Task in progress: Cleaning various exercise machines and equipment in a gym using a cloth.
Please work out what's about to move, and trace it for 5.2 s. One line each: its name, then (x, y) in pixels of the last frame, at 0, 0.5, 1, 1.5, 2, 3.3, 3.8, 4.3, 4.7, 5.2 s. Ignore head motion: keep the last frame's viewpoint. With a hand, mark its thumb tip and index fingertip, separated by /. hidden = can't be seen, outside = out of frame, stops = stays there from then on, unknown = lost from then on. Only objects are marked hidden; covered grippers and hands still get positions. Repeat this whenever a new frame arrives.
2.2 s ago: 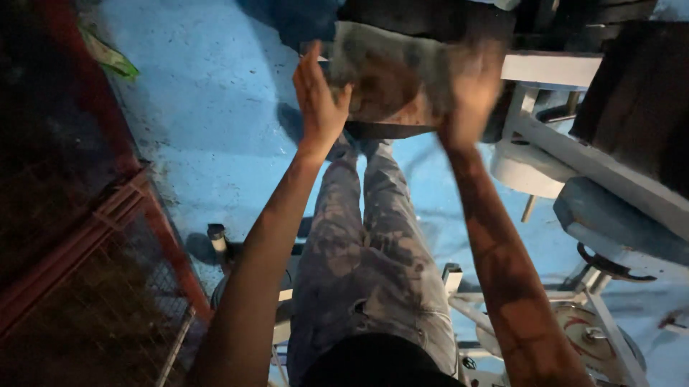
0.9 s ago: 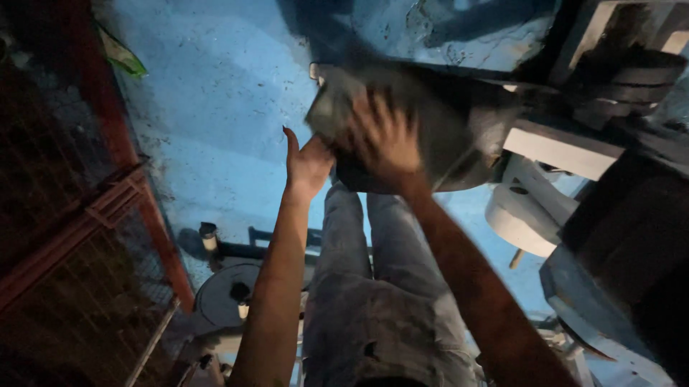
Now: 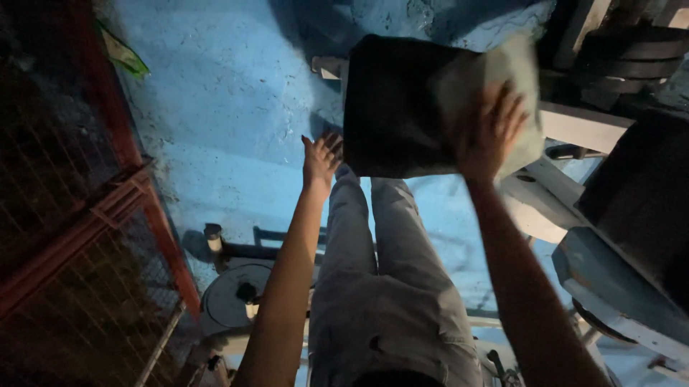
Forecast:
pale green patterned cloth: (490, 102) (382, 134) (506, 63) (402, 137) (473, 110) (452, 199) outside (541, 105) outside outside
left hand: (303, 136)/(327, 132) (296, 148)/(321, 141) (306, 155)/(328, 153) (302, 159)/(324, 158) (304, 162)/(323, 164) (325, 185)/(334, 188) (323, 191)/(322, 191) (322, 183)/(324, 190) (280, 228)/(276, 240) (519, 37)/(523, 6)
right hand: (462, 127)/(485, 92) (351, 154)/(346, 124) (484, 62)/(508, 35) (375, 157)/(372, 129) (443, 108)/(468, 90) (463, 196)/(457, 201) outside (511, 104)/(517, 80) (674, 2)/outside outside

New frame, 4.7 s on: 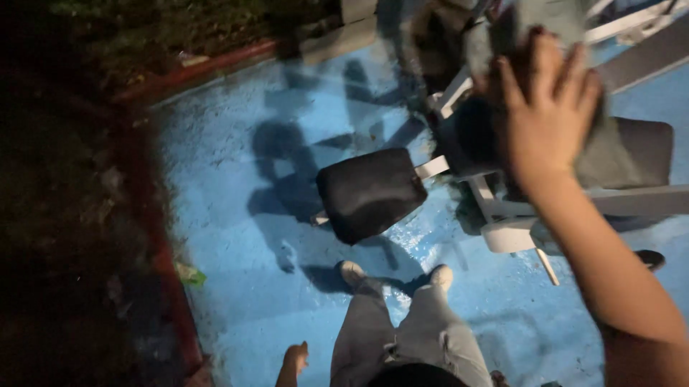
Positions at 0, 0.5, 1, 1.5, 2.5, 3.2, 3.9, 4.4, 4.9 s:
pale green patterned cloth: (549, 91) (461, 92) (478, 45) (452, 60) (433, 179) (584, 235) outside outside outside
left hand: (307, 335)/(307, 347) (420, 134)/(415, 110) (524, 85)/(529, 51) (469, 94)/(459, 56) (426, 156)/(414, 155) (583, 200)/(595, 201) outside (604, 155)/(632, 126) (531, 142)/(549, 139)
right hand: (503, 90)/(506, 49) (432, 106)/(420, 67) (538, 80)/(517, 88) (599, 141)/(582, 135) (556, 189)/(545, 183) (623, 241)/(602, 212) outside (649, 71)/outside (644, 78)/outside

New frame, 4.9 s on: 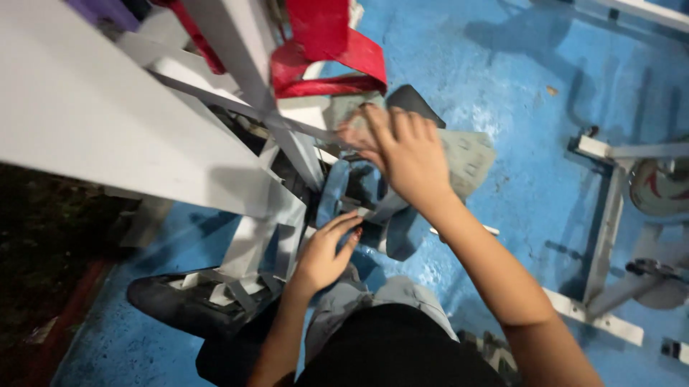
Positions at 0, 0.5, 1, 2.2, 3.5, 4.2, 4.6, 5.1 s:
pale green patterned cloth: (420, 148) (454, 131) (461, 125) (423, 122) (417, 128) (423, 116) (459, 153) (412, 144)
left hand: (356, 236)/(363, 220) (389, 215)/(403, 204) (408, 116)/(403, 114) (400, 119)/(402, 113) (378, 132)/(379, 101) (380, 135)/(394, 118) (373, 136)/(389, 126) (372, 137)/(387, 122)
right hand: (364, 154)/(368, 110) (448, 189)/(458, 150) (452, 149)/(450, 135) (446, 140)/(431, 145) (357, 121)/(363, 124) (427, 162)/(416, 159) (430, 175)/(433, 167) (409, 191)/(418, 165)

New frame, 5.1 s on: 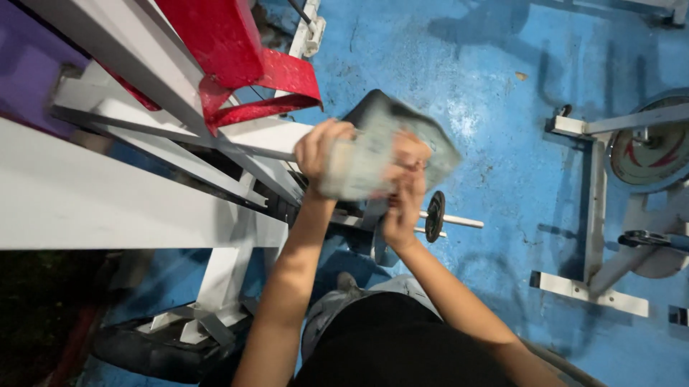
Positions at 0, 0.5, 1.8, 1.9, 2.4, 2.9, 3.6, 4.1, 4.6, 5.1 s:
pale green patterned cloth: (390, 153) (393, 138) (452, 225) (496, 230) outside outside outside outside outside outside
left hand: (348, 153)/(361, 136) (348, 157)/(359, 137) (354, 147)/(365, 121) (349, 142)/(358, 121) (344, 142)/(342, 131) unknown
right hand: (393, 199)/(399, 173) (384, 168)/(377, 152) (499, 221)/(494, 219) (548, 236)/(540, 235) outside outside outside outside outside outside

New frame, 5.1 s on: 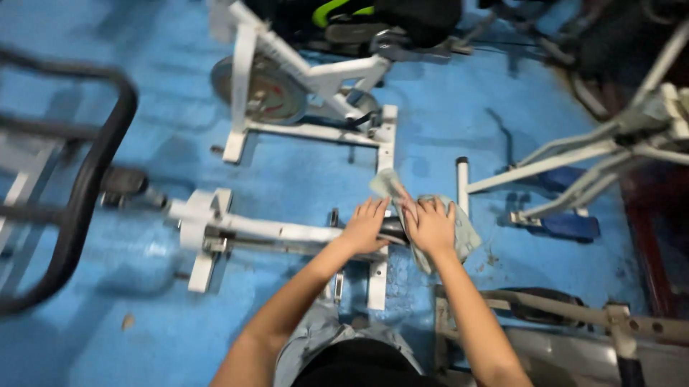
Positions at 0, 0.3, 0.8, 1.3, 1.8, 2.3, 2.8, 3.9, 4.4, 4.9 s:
pale green patterned cloth: (428, 220) (411, 214) (432, 203) (419, 199) (394, 210) (407, 199) (404, 211) (360, 224) (357, 214) (339, 211)
left hand: (387, 244)/(387, 199) (378, 239)/(375, 212) (372, 234)/(364, 207) (371, 234)/(368, 207) (367, 233)/(363, 210) (365, 233)/(364, 209) (365, 237)/(367, 209) (381, 205)/(362, 205) (367, 212)/(374, 198) (355, 198)/(351, 202)
right hand: (404, 213)/(412, 205) (386, 205)/(398, 196) (409, 180)/(422, 194) (413, 195)/(431, 188) (369, 207)/(378, 192) (389, 176)/(396, 196) (389, 211)/(412, 194) (420, 201)/(427, 199) stops

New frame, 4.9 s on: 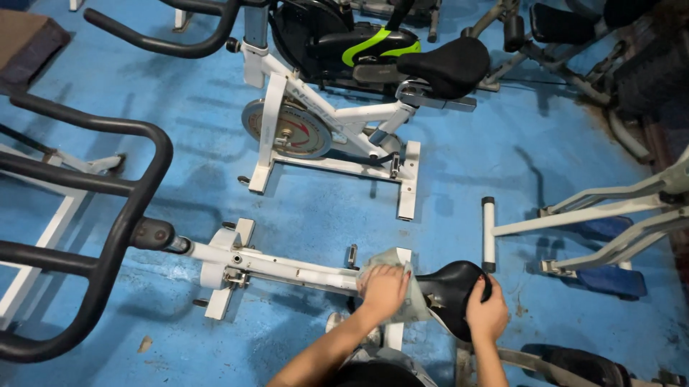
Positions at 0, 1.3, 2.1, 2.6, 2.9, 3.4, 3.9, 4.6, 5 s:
pale green patterned cloth: (392, 287) (418, 295) (386, 291) (390, 293) (385, 293) (409, 299) (402, 284) (379, 296) (337, 333)
left hand: (410, 274)/(404, 276) (444, 266)/(432, 276) (406, 270)/(406, 282) (410, 269)/(407, 292) (393, 273)/(402, 286) (438, 267)/(425, 288) (432, 291)/(442, 283) (410, 269)/(404, 287) (319, 307)/(323, 307)

